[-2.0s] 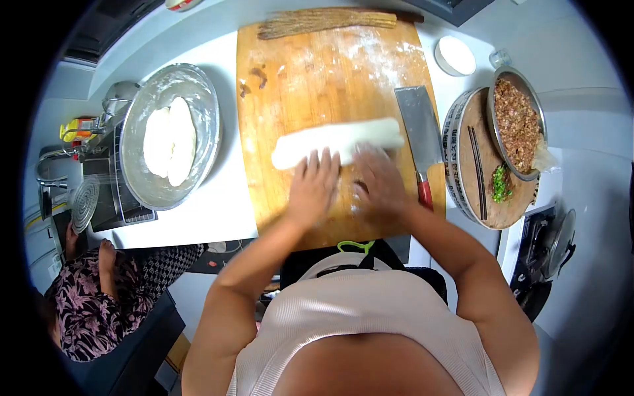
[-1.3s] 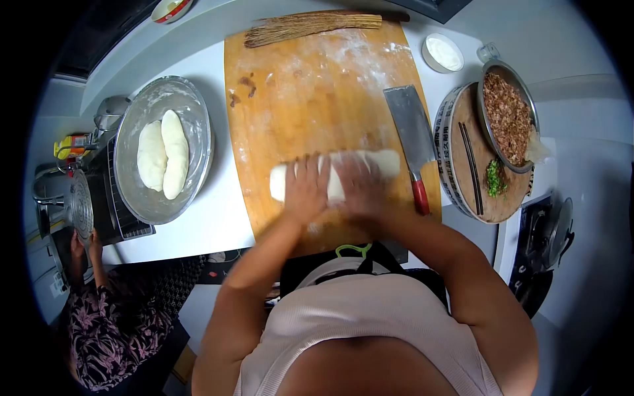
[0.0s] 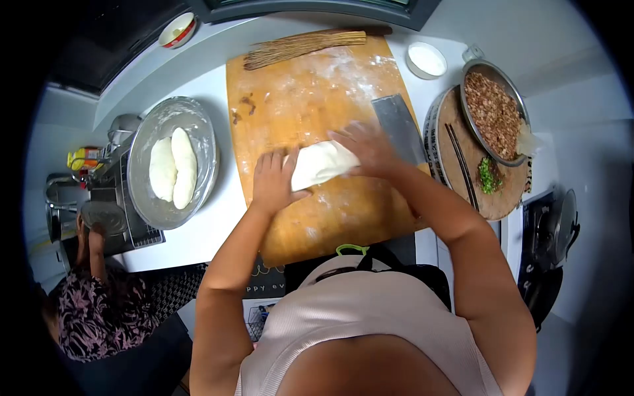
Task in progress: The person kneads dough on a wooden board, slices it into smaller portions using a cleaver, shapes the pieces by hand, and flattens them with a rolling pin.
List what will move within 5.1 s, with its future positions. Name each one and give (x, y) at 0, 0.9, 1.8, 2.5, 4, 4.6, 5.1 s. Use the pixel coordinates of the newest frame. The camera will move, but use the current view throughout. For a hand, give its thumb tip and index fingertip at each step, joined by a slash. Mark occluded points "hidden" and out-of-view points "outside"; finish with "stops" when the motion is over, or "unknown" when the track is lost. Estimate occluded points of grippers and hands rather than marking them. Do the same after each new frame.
thick white dough piece: (319, 163) (310, 178) (300, 160) (304, 166) (289, 133) (305, 171) (294, 111)
left hand: (306, 191)/(296, 146) (276, 151)/(290, 145) (275, 134)/(263, 133) (307, 161)/(289, 136) (295, 150)/(279, 111) (304, 191)/(293, 161) (288, 107)/(278, 94)
right hand: (347, 168)/(336, 132) (304, 144)/(306, 119) (273, 121)/(279, 119) (290, 164)/(287, 145) (281, 121)/(286, 107) (304, 197)/(301, 167) (283, 105)/(290, 90)

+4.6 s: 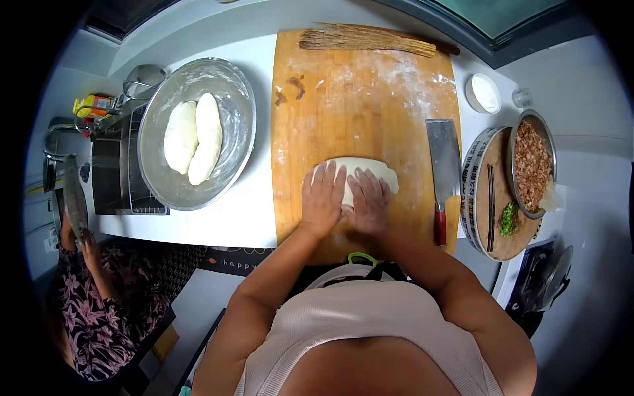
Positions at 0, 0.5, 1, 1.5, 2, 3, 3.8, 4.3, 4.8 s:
thick white dough piece: (351, 181) (349, 110) (353, 176) (363, 183) (366, 178) (316, 192) (321, 186) (359, 179) (363, 174)
left hand: (343, 200)/(342, 169) (344, 104)/(336, 86) (364, 161)/(342, 119) (369, 207)/(359, 161) (361, 206)/(348, 167) (299, 185)/(314, 179) (314, 181)/(311, 166) (369, 220)/(364, 186) (394, 178)/(387, 143)
right hand: (342, 205)/(349, 177) (340, 100)/(350, 86) (339, 152)/(343, 144) (354, 199)/(354, 174) (412, 134)/(415, 132) (384, 123)/(383, 107) (388, 192)/(385, 172) (336, 146)/(350, 126) (336, 160)/(338, 137)

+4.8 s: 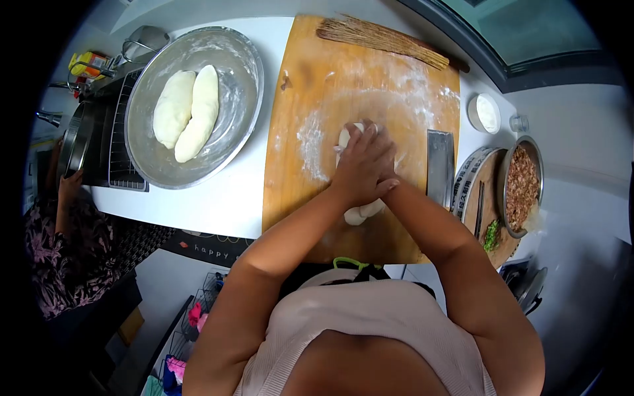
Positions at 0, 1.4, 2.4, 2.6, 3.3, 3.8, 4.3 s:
thick white dough piece: (364, 173) (363, 166) (363, 171) (356, 155) (375, 183) (368, 155) (365, 195)
left hand: (396, 180)/(394, 145) (393, 149)/(398, 117) (357, 189)/(352, 141) (356, 155)/(348, 119) (369, 189)/(365, 162) (362, 163)/(367, 137) (376, 235)/(365, 184)
right hand: (336, 155)/(342, 131) (335, 157)/(343, 127) (356, 182)/(360, 154) (360, 144)/(363, 120) (368, 188)/(373, 168) (367, 114)/(369, 116) (365, 212)/(366, 191)

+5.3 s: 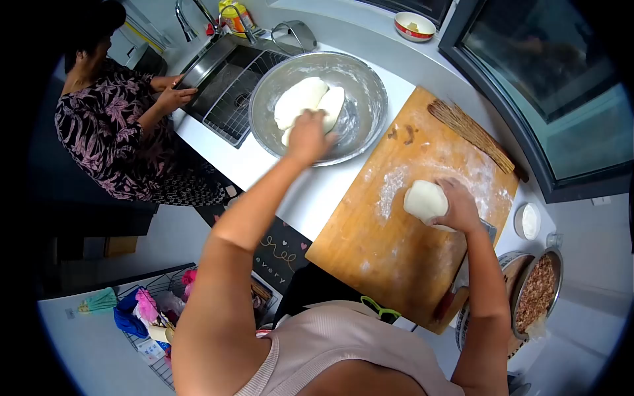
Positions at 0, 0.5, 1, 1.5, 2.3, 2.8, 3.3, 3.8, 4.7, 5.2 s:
thick white dough piece: (426, 201) (415, 226) (444, 216) (341, 117) stops
long slender dough log: (322, 115) (325, 113) (312, 100) (251, 57) (411, 236) (432, 190) (404, 241) stops
red-handled cleaver: (475, 252) (475, 252) (475, 252) (475, 252) (475, 252) (475, 252) (475, 252) (475, 252) (474, 259) (487, 268)
left hand: (334, 136)/(323, 115) (332, 146)/(309, 118) (306, 75)/(329, 86) (235, 28)/(265, 35) (390, 253)/(414, 227) (453, 170)/(459, 139) (392, 253)/(410, 225) (392, 219)/(405, 200) (468, 204)/(478, 183) (476, 220)/(494, 211)
right hand: (432, 222)/(439, 182) (413, 249)/(421, 207) (462, 209)/(448, 204) (379, 98)/(373, 98) (441, 260)/(454, 252) (454, 170)/(469, 159) (466, 206)/(477, 196) (431, 231)/(431, 211) (444, 295)/(466, 284) (451, 304)/(477, 293)

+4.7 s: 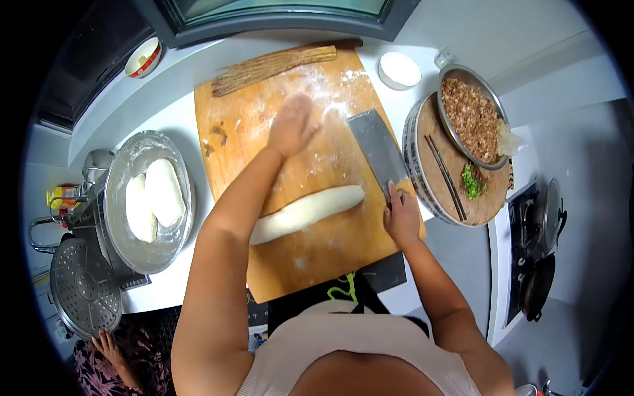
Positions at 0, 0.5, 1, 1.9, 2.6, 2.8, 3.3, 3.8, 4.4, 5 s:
long slender dough log: (305, 212) (305, 212) (305, 212) (308, 212) (308, 232) (307, 236) (302, 222) (305, 215) (301, 191) (303, 195)
red-handled cleaver: (379, 155) (396, 151) (364, 100) stops
left hand: (318, 125)/(307, 99) (339, 129)/(348, 103) (295, 183)/(304, 167) (327, 229)/(325, 188) (308, 250)/(311, 225) (306, 260)/(310, 238) (312, 238)/(296, 203) (306, 246)/(299, 212) (283, 210)/(266, 191) (321, 194)/(314, 171)
right hand: (387, 210)/(394, 183) (399, 214)/(408, 184) (370, 146)/(372, 124) (394, 65)/(393, 64) (354, 157)/(344, 157) (343, 164)/(341, 153) (313, 245)/(316, 211) (319, 239)/(311, 208) (335, 193)/(327, 170) (328, 204)/(322, 177)

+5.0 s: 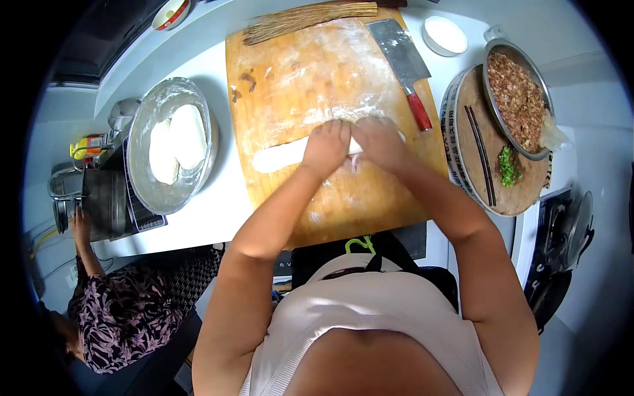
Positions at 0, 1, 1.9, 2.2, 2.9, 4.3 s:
long slender dough log: (329, 148) (319, 148) (352, 127) (352, 128) (366, 122) (366, 122)
red-handled cleaver: (400, 59) (400, 56) (382, 137) (323, 165) (304, 151) (318, 138)
small dough portion: hidden hidden hidden hidden (298, 167) (287, 175)
left hand: (348, 149)/(343, 125) (283, 187)/(265, 165) (312, 166)/(304, 143) (302, 170)/(292, 154) (302, 174)/(295, 160) (298, 141)/(290, 122)
right hand: (354, 160)/(350, 130) (399, 95)/(411, 76) (412, 207)/(417, 192) (358, 214)/(367, 211) (330, 196)/(339, 192) (346, 187)/(352, 183)

